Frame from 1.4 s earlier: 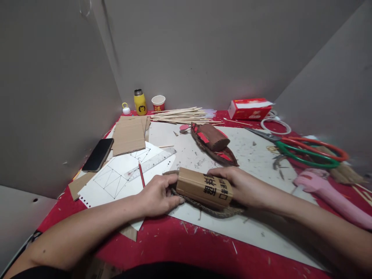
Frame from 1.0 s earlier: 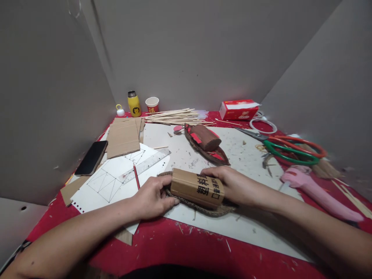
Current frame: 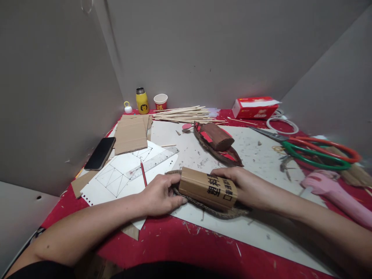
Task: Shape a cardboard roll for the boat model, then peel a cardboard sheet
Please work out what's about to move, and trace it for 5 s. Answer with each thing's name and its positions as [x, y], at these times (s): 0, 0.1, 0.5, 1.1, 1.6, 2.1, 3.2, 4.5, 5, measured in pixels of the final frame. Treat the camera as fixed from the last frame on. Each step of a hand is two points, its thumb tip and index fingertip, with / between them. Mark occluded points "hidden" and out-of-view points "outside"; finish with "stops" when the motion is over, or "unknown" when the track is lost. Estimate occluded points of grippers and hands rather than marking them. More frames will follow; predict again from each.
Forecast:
rectangular cardboard sheet: [131, 135] [131, 135] [131, 135] [131, 135] [131, 135] [131, 135] [117, 108] [130, 129] [130, 134]
left hand: [185, 201]/[192, 192] [185, 201]/[191, 192] [185, 202]/[192, 192] [186, 202]/[192, 190] [185, 202]/[191, 191] [163, 169]/[164, 156] [104, 100]/[105, 95] [96, 135]/[98, 134] unknown

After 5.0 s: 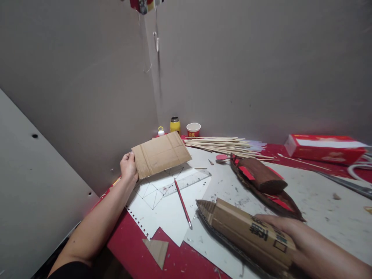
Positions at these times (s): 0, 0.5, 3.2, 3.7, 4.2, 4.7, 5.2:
curved cardboard roll with black print: hidden [243, 230] [316, 183] [347, 155] [312, 168] [311, 172] [311, 172]
rectangular cardboard sheet: [163, 154] [163, 159] [167, 158] [168, 155] [168, 145] [179, 134] [178, 210]

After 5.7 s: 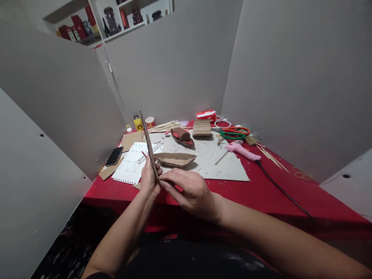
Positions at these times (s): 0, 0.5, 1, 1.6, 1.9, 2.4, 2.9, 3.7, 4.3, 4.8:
rectangular cardboard sheet: [149, 147] [156, 150] [161, 154] [142, 164] [139, 163] [139, 160] [135, 170] [137, 179] [112, 171] [118, 157]
strip of brown liner paper: hidden hidden hidden hidden [129, 187] [133, 188] [133, 179] [147, 169] [160, 177] [171, 184]
left hand: [151, 152]/[156, 158] [160, 158]/[164, 163] unknown
right hand: [164, 184]/[158, 182] [165, 180]/[162, 185] [155, 185]/[157, 187] [130, 191]/[136, 191] [132, 186]/[137, 188] [129, 187]/[135, 192] [131, 185]/[133, 192] [152, 168]/[152, 178] unknown

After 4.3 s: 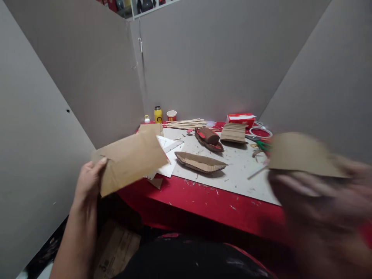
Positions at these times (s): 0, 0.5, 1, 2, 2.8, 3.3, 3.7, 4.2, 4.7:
rectangular cardboard sheet: [131, 160] [140, 147] [156, 147] [153, 149] [153, 149] [159, 155] [144, 145] [141, 144] [144, 138]
strip of brown liner paper: [194, 182] [207, 193] hidden hidden hidden hidden hidden hidden [163, 186]
left hand: [111, 161]/[112, 161] [112, 155]/[124, 148] [137, 161]/[151, 155] [138, 170]/[143, 163] [136, 174]/[143, 170] [147, 170]/[149, 177] [130, 167]/[139, 167] [137, 173]/[146, 185] [134, 161]/[139, 156]

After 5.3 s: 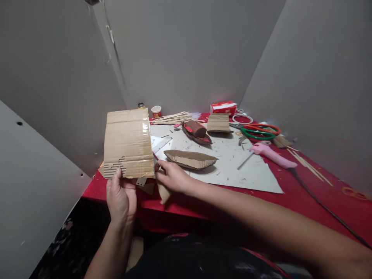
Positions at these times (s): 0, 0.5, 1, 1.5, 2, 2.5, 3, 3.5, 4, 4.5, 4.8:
rectangular cardboard sheet: [128, 144] [126, 141] [152, 138] [215, 108] [213, 109] [198, 152] [185, 160] [180, 146] [175, 133] [195, 113] [198, 125]
strip of brown liner paper: [163, 192] [151, 172] stops
left hand: [120, 167]/[118, 160] [128, 169]/[118, 161] [149, 176]/[151, 172] [200, 168]/[206, 163] [193, 139]/[189, 135] [169, 143]/[173, 136] [170, 142]/[170, 131] [160, 128]/[154, 117] [163, 127]/[170, 128] [187, 143]/[190, 139] [172, 140]/[173, 139]
right hand: [157, 173]/[155, 173] [161, 175]/[156, 170] [164, 186]/[163, 186] [202, 181]/[200, 187] [259, 129]/[251, 133] [212, 145]/[200, 141] [204, 147]/[198, 149] [242, 120]/[234, 132] [211, 141]/[205, 156] [214, 139]/[206, 154] [260, 117]/[249, 127]

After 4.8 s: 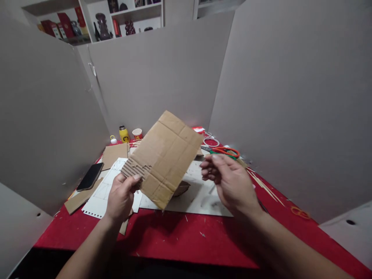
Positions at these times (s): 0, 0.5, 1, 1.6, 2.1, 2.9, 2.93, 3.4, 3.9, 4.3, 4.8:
rectangular cardboard sheet: [163, 159] [183, 163] [187, 160] [184, 156] [182, 157] [188, 160] [188, 160] [185, 164] [171, 163] [181, 175] [165, 181]
left hand: [140, 174]/[142, 172] [157, 181]/[162, 171] [165, 197]/[177, 176] [164, 192]/[178, 175] [167, 191]/[180, 176] [163, 180]/[166, 166] [164, 182]/[167, 167] [156, 176]/[161, 166] [135, 159]/[137, 156] [135, 157]/[139, 149] [150, 175]/[158, 168]
right hand: [211, 154]/[206, 160] [174, 177]/[172, 196] [181, 181]/[178, 202] [184, 178]/[183, 198] [183, 179]/[188, 198] [176, 174]/[180, 189] [172, 174]/[177, 187] [173, 177]/[180, 191] [208, 170]/[198, 174] [206, 167]/[199, 168] [204, 146]/[202, 155]

